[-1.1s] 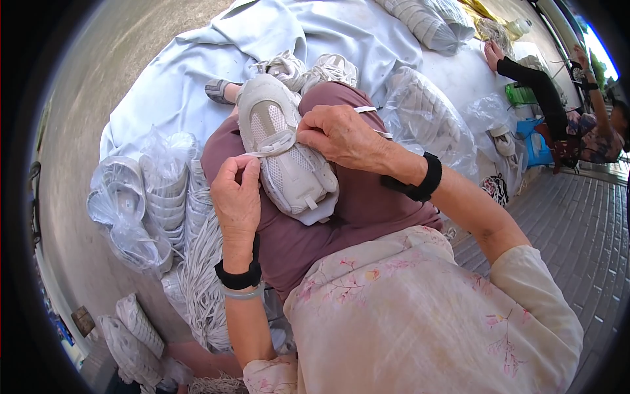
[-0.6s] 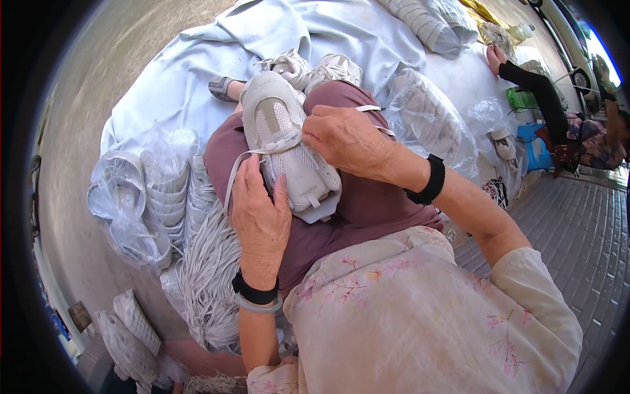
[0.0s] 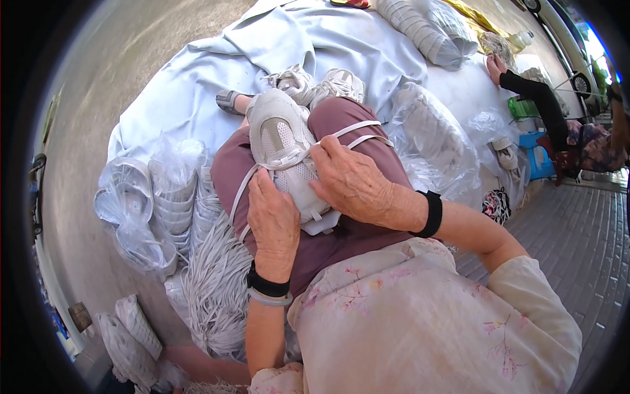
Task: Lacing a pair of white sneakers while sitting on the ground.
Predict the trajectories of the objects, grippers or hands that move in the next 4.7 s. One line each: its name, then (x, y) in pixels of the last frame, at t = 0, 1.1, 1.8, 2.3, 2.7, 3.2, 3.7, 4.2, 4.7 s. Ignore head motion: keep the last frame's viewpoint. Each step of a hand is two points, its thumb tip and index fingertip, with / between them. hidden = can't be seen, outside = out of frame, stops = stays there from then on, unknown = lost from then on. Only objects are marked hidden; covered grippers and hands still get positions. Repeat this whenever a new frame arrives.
white mesh sneaker: (288, 161) (292, 160) (290, 157) (290, 159) (289, 160) (306, 154) (306, 154) (299, 155) (294, 160)
white flat shoelace: (285, 162) (284, 157) (292, 155) (293, 153) (291, 171) (319, 180) (357, 202) (315, 211) (320, 195)
left hand: (277, 193)/(263, 169) (284, 188)/(269, 165) (278, 186)/(269, 165) (282, 188)/(270, 172) (282, 200)/(302, 208) (374, 257)/(375, 264) (376, 275)/(380, 264) (309, 196)/(334, 206) (360, 226)/(360, 242)
right hand: (320, 183)/(318, 159) (315, 167)/(313, 161) (288, 182)/(293, 173) (289, 186)/(290, 178) (342, 318)/(353, 311) (362, 187)/(360, 219) (426, 263)/(419, 277) (376, 296)/(373, 289) (328, 182)/(325, 173)

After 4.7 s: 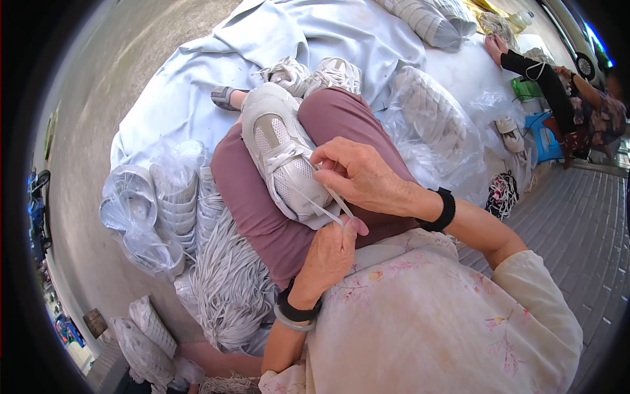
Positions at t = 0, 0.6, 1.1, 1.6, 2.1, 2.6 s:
white flat shoelace: (313, 189) (305, 196) (295, 183) (280, 165) (278, 161) (277, 159)
left hand: (355, 219)/(358, 234) (331, 240)/(338, 258) (374, 234)/(372, 238) (266, 185)/(272, 180) (272, 178)/(267, 166) (268, 170)/(264, 168)
right hand: (319, 177)/(317, 167) (305, 148)/(305, 145) (307, 211)/(319, 218) (322, 192)/(301, 158) (321, 196)/(298, 156) (321, 199)/(293, 162)

